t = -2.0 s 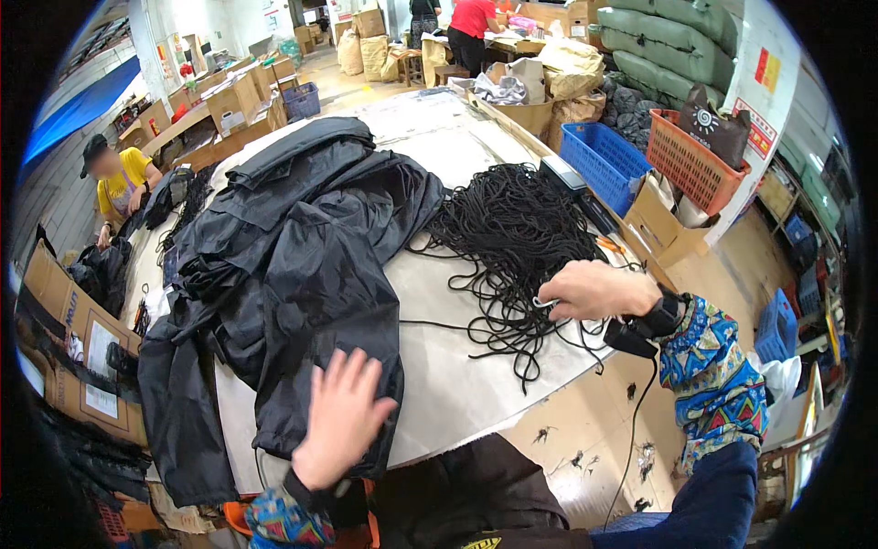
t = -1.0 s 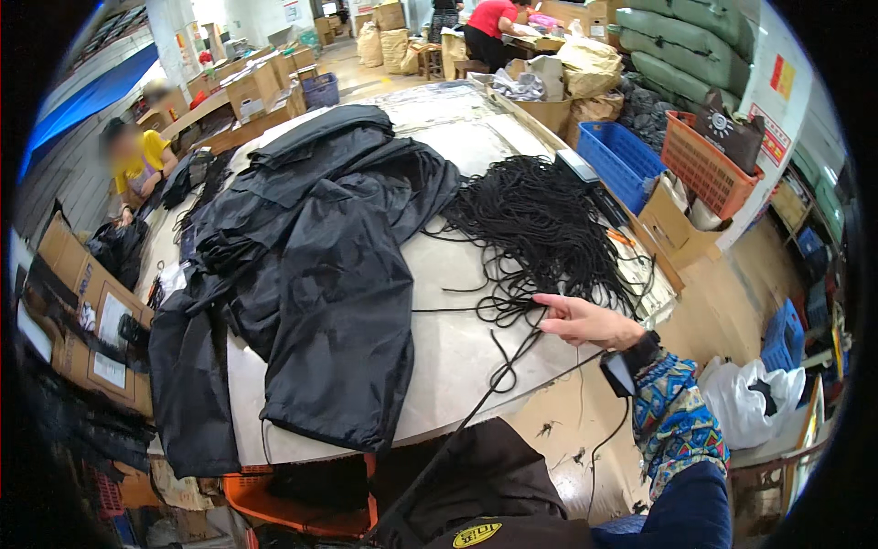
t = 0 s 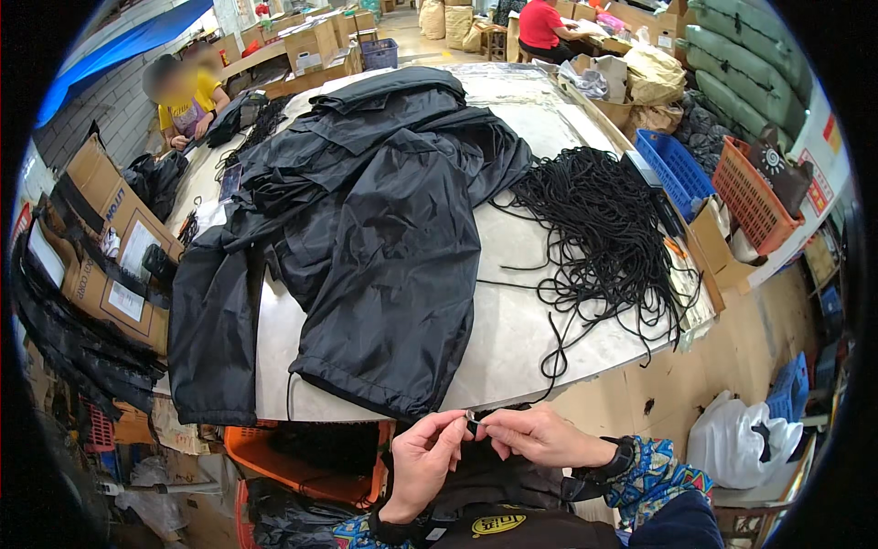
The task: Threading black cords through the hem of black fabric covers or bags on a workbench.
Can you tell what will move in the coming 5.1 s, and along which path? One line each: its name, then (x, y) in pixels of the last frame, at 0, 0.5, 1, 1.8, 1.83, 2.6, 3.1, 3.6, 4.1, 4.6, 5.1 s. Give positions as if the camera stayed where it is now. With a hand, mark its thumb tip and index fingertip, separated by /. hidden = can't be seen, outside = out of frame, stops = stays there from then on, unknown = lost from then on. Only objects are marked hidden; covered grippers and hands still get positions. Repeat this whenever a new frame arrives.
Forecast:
black fabric bag: (395, 291) (395, 291) (395, 291) (416, 286) (415, 287) (411, 295) (407, 294) (404, 295) (399, 292) (383, 281) (438, 258)
metal threading tool: (475, 419) (481, 442) (527, 537) (476, 383) (474, 384) (453, 396) (449, 398) (454, 408) (439, 396) (500, 373) (501, 374)
black cord: (546, 390) (545, 394) (548, 413) (562, 383) (562, 383) (541, 385) (539, 384) (541, 386) (538, 381) (507, 372) (516, 364)
left hand: (457, 423)/(466, 414) (465, 430)/(477, 427) (522, 410)/(523, 405) (427, 380)/(434, 395) (424, 379)/(432, 394) (424, 385)/(436, 398) (424, 385)/(435, 400) (439, 392)/(443, 402) (420, 383)/(426, 395) (385, 361)/(399, 376) (477, 369)/(492, 376)
right hand: (492, 430)/(480, 433) (493, 448)/(489, 455) (543, 541)/(548, 537) (480, 405)/(485, 389) (479, 404)/(484, 389) (460, 408)/(459, 398) (470, 415)/(464, 402) (477, 426)/(467, 411) (467, 410)/(454, 394) (572, 388)/(565, 376) (521, 380)/(516, 371)

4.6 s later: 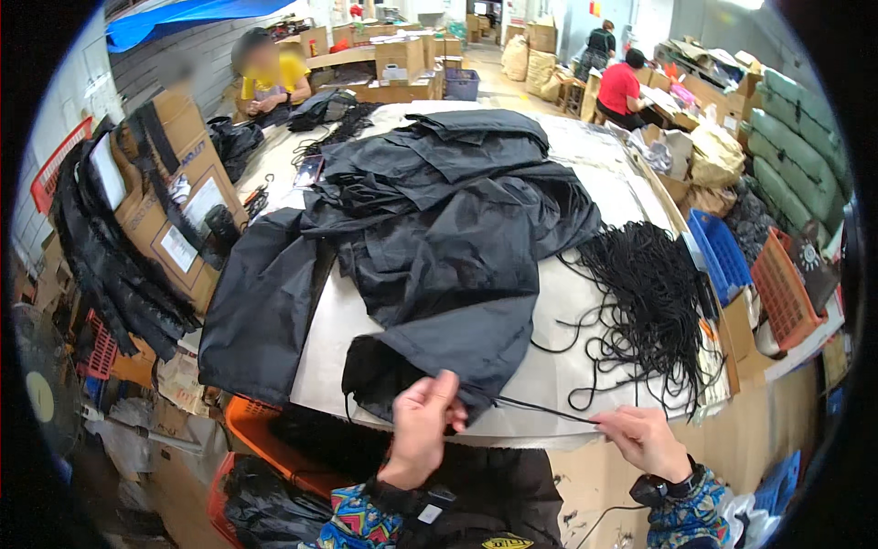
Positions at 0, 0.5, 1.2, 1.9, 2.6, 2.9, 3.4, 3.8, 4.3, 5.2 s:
black fabric bag: (456, 305) (509, 295) (565, 289) (546, 315) (532, 312) (540, 313) (545, 313) (544, 326) (554, 324) (548, 362)
metal threading tool: (542, 409) (543, 410) (518, 201) (746, 440) (533, 369) (560, 377) (545, 430) (563, 455) (568, 465) (566, 168)
black cord: (549, 409) (559, 403) (589, 391) (640, 461) (545, 438) (551, 438) (548, 444) (567, 459) (567, 482) (556, 224)
left hand: (446, 377)/(454, 393) (525, 401)/(535, 411) (565, 402)/(556, 400) (448, 398)/(452, 395) (502, 425)/(508, 432) (511, 410)/(519, 414) (531, 422)/(530, 427) (548, 447)/(538, 459) (543, 428)/(540, 448) (486, 404)/(475, 409)
right hand: (601, 434)/(598, 421) (559, 418)/(557, 410) (606, 271)/(626, 205) (750, 432)/(745, 430) (545, 384)/(530, 393) (569, 401)/(569, 388) (552, 444)/(552, 432) (574, 463)/(573, 453) (571, 474)/(564, 472) (552, 196)/(538, 209)

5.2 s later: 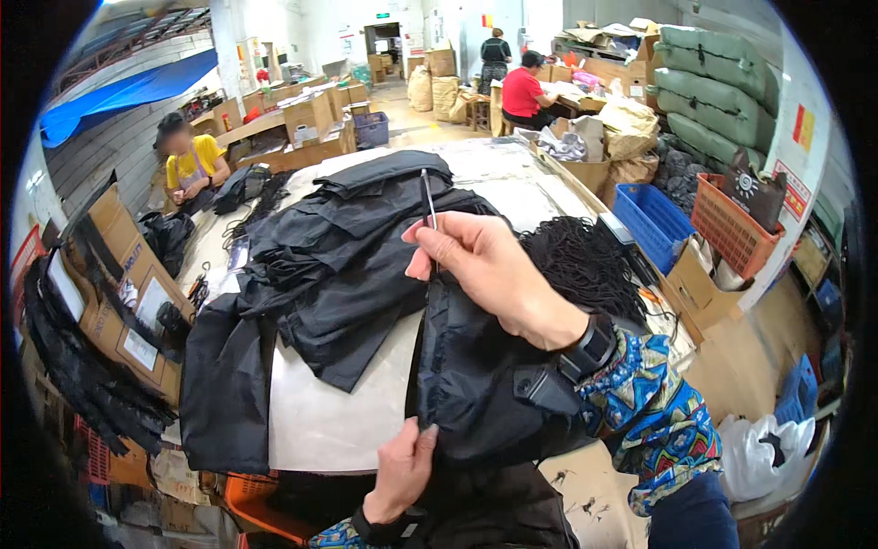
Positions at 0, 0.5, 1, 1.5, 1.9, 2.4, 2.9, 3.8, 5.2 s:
black fabric bag: (487, 377) (453, 414) (549, 436) (574, 443) (424, 505) (282, 518) (312, 346) (443, 391) (224, 386)
metal threading tool: (431, 209) (573, 142) (575, 184) (503, 120) (689, 170) (547, 316) (513, 308) (473, 452) (476, 367)
black cord: (434, 261) (522, 209) (583, 280) (559, 308) (421, 390) (409, 414) (302, 476) (304, 416) hidden
left hand: (435, 430)/(428, 436) (375, 395)/(342, 362) (515, 345)/(512, 354) (568, 413)/(568, 409) (271, 465)/(282, 475) (162, 520)/(137, 477) (129, 288)/(126, 258) (328, 431)/(339, 429) (270, 378)/(245, 355)
right hand: (420, 238)/(416, 252) (570, 163)/(555, 138) (583, 211)/(568, 183) (538, 175)/(528, 142) (692, 181)/(685, 165) (563, 318)/(557, 317) (529, 314)/(518, 310) (489, 471)/(477, 428) (494, 372)/(476, 362)

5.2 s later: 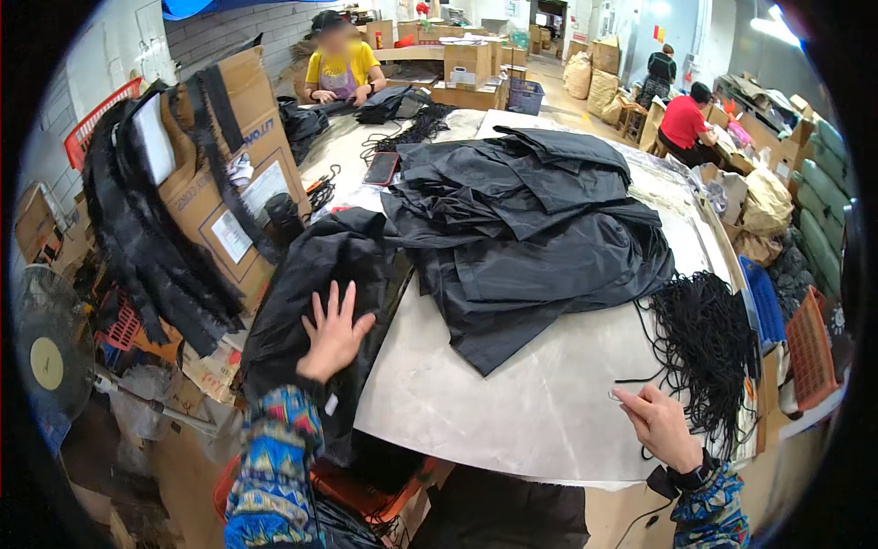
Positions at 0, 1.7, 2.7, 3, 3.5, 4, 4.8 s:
black fabric bag: (316, 316) (328, 328) stops
black fabric bag: (549, 274) (549, 274) (549, 274) (549, 274) (549, 274) (549, 274) (604, 341)
metal threading tool: (616, 398) (698, 351) (591, 477) (587, 479) (571, 529) (664, 471) (615, 449)
black cord: hidden (688, 373) (633, 442) (633, 438) (621, 396) (673, 496) outside
left hand: (373, 323)/(350, 286) (437, 414)/(425, 426) (572, 479)/(576, 473) (571, 475)/(574, 467) (586, 408)/(582, 402) (552, 317)/(553, 304) (599, 385)/(597, 383)
right hand: (629, 410)/(619, 394) (705, 358)/(701, 353) (608, 491)/(597, 483) (597, 491)/(596, 477) (596, 532)/(590, 525) (667, 484)/(662, 478) (622, 473)/(623, 453)

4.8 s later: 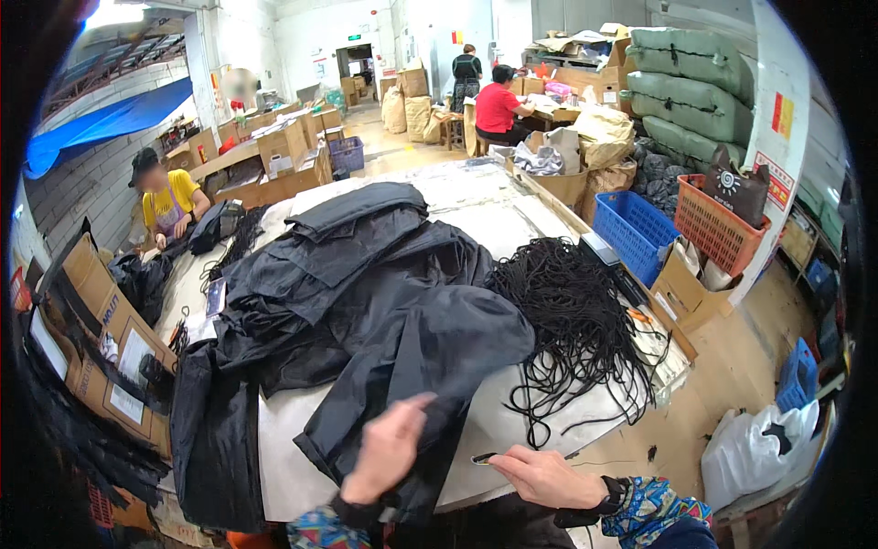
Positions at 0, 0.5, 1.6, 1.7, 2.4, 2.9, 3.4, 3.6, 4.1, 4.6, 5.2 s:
black fabric bag: (425, 371) (415, 402) (467, 380) (462, 386) (483, 408) (462, 393) (476, 398) (450, 387) (443, 402) stops
black fabric bag: (359, 405) (307, 346) (326, 370) stops
metal threading tool: (484, 458) (486, 454) (484, 317) (492, 335) (534, 486) (549, 459) (533, 437) (538, 445) (487, 489) (504, 467) (482, 491)
black cord: (590, 533) (586, 533) hidden hidden (571, 454) (553, 437) (540, 443) (535, 446) (522, 452) (527, 453) (533, 455)
left hand: (423, 415)/(423, 413) (339, 406)/(326, 377) (381, 435)/(378, 429) (386, 434)/(382, 422) (425, 501)/(421, 485) (359, 430)/(358, 415) (436, 484)/(433, 465) (361, 446)/(357, 425) (458, 486)/(466, 495) (450, 481)/(459, 483) (471, 489)/(477, 485)
right hand: (509, 474)/(493, 460) (495, 470)/(495, 461) (504, 344)/(503, 327) (500, 357)/(509, 347) (542, 508)/(536, 481) (557, 467)/(543, 451) (540, 449)/(527, 433) (545, 451)/(537, 437) (495, 495)/(483, 482) (506, 482)/(498, 466) (492, 500)/(495, 497)

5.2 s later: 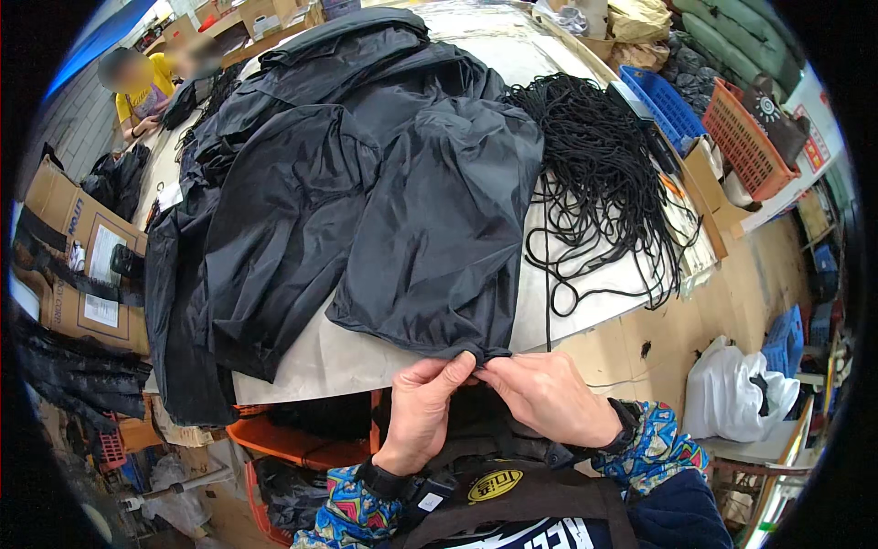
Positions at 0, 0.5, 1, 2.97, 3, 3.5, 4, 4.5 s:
black fabric bag: (439, 233) (435, 234) (450, 234) (437, 165) (443, 164) (469, 158) stops
black fabric bag: (283, 231) (283, 231) (283, 231) (283, 231) (283, 231) (267, 247) (220, 32) (240, 108)
metal threading tool: (480, 365) (481, 351) (530, 341) (779, 354) (781, 346) (616, 270) (637, 292) (595, 286)
black cord: (549, 323) (575, 310) (552, 304) (628, 323) (632, 322) (585, 326) (593, 333) (563, 303)
left hand: (466, 361)/(474, 356) (428, 330)/(435, 337) (511, 346)/(511, 356) (354, 261)/(361, 253) (354, 264)/(362, 256) (291, 305)/(282, 289) (203, 103)/(199, 85) (263, 152)/(246, 127)
right hand: (492, 380)/(495, 375) (529, 370)/(526, 348) (554, 351)/(545, 336) (785, 346)/(788, 337) (783, 345)/(787, 336) (609, 276)/(600, 271) (624, 298)/(618, 295) (583, 292)/(582, 297)

